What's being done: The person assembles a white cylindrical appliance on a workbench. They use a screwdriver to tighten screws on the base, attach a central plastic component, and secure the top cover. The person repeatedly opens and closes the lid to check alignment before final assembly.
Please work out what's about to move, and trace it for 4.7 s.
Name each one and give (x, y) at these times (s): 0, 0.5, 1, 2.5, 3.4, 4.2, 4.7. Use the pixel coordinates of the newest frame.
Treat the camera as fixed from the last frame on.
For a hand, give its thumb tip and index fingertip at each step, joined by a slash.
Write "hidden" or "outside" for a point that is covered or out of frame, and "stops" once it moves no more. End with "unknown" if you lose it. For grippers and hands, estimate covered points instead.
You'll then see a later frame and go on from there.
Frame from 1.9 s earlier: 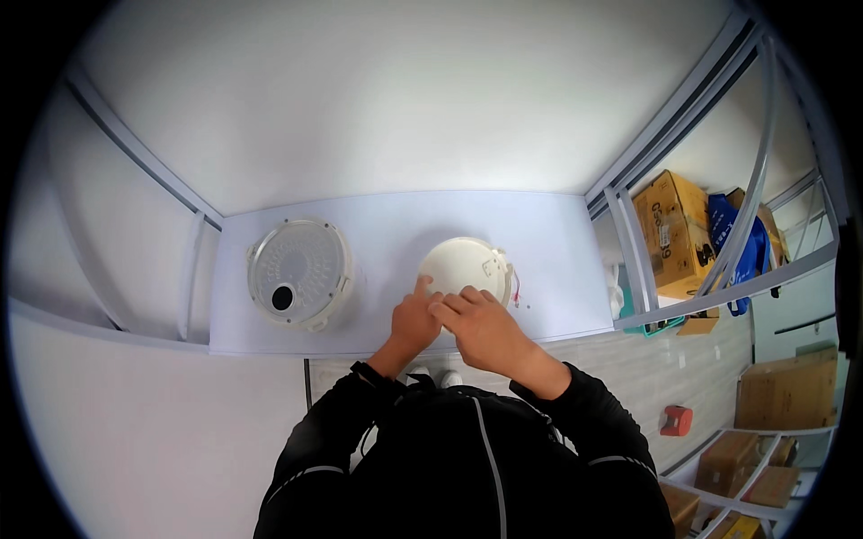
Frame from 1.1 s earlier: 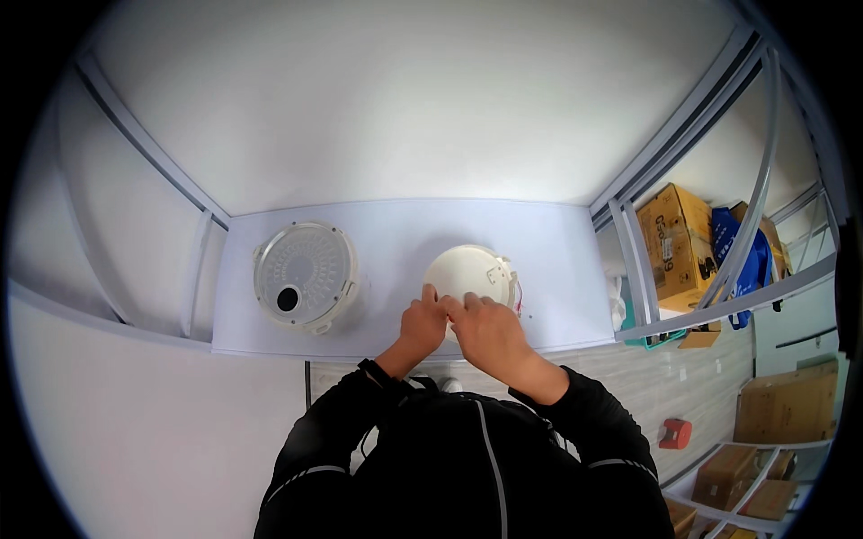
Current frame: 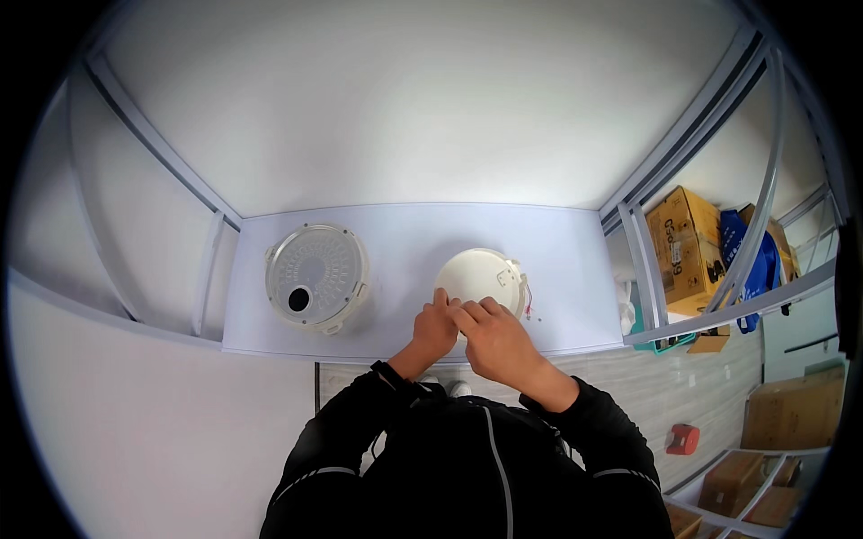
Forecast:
red and black screwdriver: hidden hidden (468, 327) (483, 317) (582, 303) (622, 337) (615, 312)
left hand: (455, 320)/(454, 311) (455, 321)/(452, 312) (454, 322)/(452, 313) (459, 322)/(454, 314) (501, 308)/(504, 303) (525, 312)/(532, 307) (467, 286)/(471, 274)
right hand: (463, 333)/(453, 307) (461, 337)/(458, 319) (471, 336)/(472, 320) (499, 331)/(489, 314) (586, 323)/(599, 305) (620, 354)/(636, 340) (615, 329)/(629, 314)

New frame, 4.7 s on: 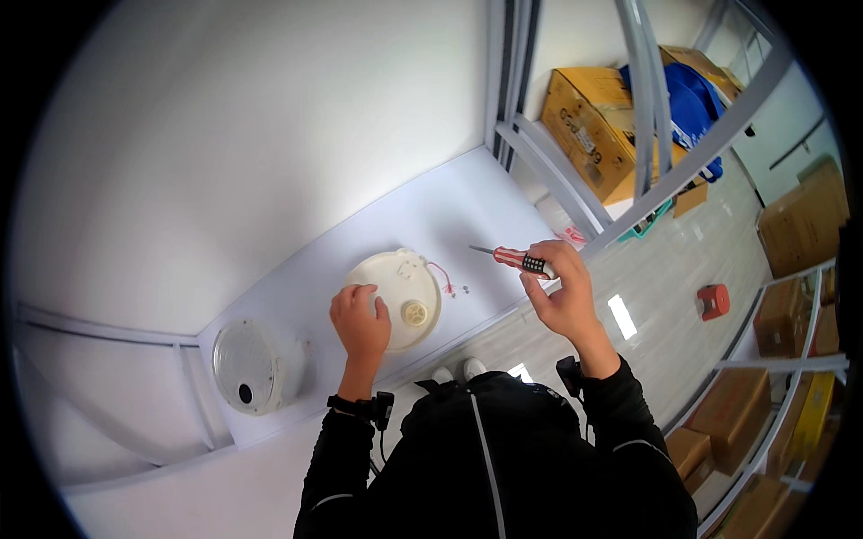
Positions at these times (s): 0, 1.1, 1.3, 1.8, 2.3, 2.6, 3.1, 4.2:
red and black screwdriver: (516, 259) (387, 334) (383, 334) (374, 337) (377, 336) (390, 328) (392, 326) hidden
left hand: (377, 301)/(373, 289) (395, 330)/(386, 322) (393, 330)/(385, 321) (395, 328)/(386, 320) (394, 329)/(386, 320) (393, 329)/(382, 320) (395, 328)/(385, 320) (379, 320)/(375, 313)
right hand: (529, 275)/(533, 254) (401, 344)/(387, 329) (398, 344)/(389, 327) (385, 341)/(371, 328) (386, 339)/(378, 329) (394, 329)/(399, 314) (400, 332)/(394, 310) (371, 339)/(359, 327)

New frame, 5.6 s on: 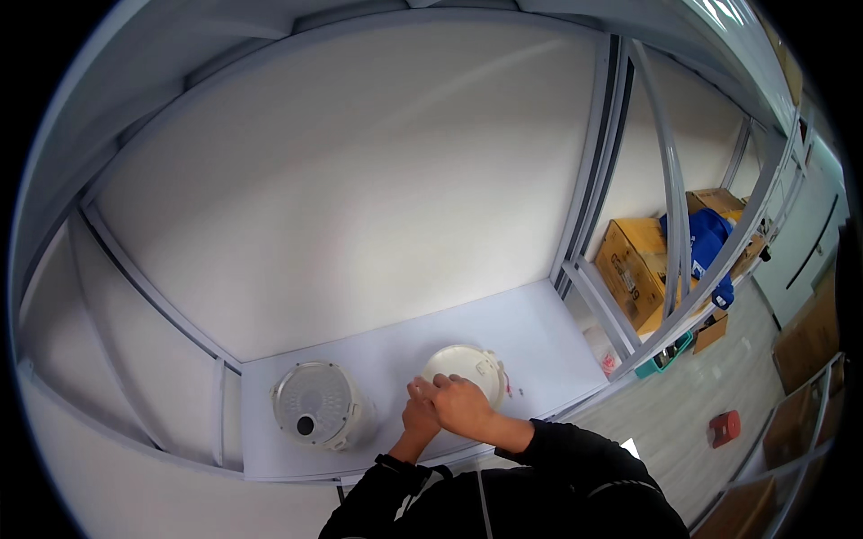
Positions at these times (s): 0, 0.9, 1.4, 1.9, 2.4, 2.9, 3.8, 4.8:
red and black screwdriver: hidden hidden (482, 371) (532, 366) (569, 384) (566, 379) (519, 378) (482, 385)
left hand: (446, 399)/(428, 384) (446, 404)/(438, 403) (437, 404)/(429, 402) (470, 398)/(467, 396) (512, 403)/(512, 401) (497, 397)/(500, 389) (468, 425)/(464, 423) (448, 439)/(444, 435)
right hand: (431, 402)/(420, 383) (449, 401)/(450, 390) (489, 374)/(491, 359) (540, 370)/(546, 358) (573, 392)/(581, 378) (568, 387)/(579, 371) (522, 387)/(533, 384) (453, 409)/(456, 393)

